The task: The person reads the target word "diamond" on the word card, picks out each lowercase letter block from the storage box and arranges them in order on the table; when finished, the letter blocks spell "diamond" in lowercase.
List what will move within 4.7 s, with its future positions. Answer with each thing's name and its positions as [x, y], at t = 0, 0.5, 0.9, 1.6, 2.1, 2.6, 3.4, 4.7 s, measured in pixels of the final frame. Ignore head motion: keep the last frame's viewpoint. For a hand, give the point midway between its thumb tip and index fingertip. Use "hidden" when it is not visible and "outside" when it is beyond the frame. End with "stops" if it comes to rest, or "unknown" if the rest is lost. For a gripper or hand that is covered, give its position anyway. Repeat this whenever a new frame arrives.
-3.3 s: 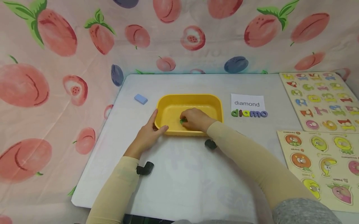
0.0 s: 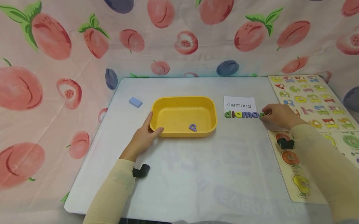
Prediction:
right hand: [262, 115] [263, 115] [262, 114] [263, 115] [262, 113] [233, 107] [194, 118] [191, 122]

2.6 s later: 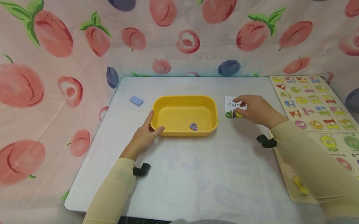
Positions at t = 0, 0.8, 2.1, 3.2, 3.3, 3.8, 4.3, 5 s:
right hand: [234, 107] [195, 118] [192, 121] stops

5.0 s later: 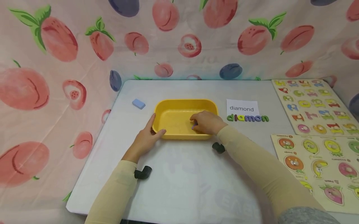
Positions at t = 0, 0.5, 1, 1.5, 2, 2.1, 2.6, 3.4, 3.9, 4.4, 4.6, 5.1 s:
purple letter d block: [196, 123] [194, 126] [193, 124] [194, 125] [193, 124] [193, 123] [202, 113] [245, 104] [263, 111] [271, 114] [272, 115] [272, 117]
right hand: [193, 125] [194, 127] [194, 125] [193, 126] [192, 124] [192, 123] [201, 114] [243, 106] [261, 111] [270, 113] [271, 115] [271, 117]

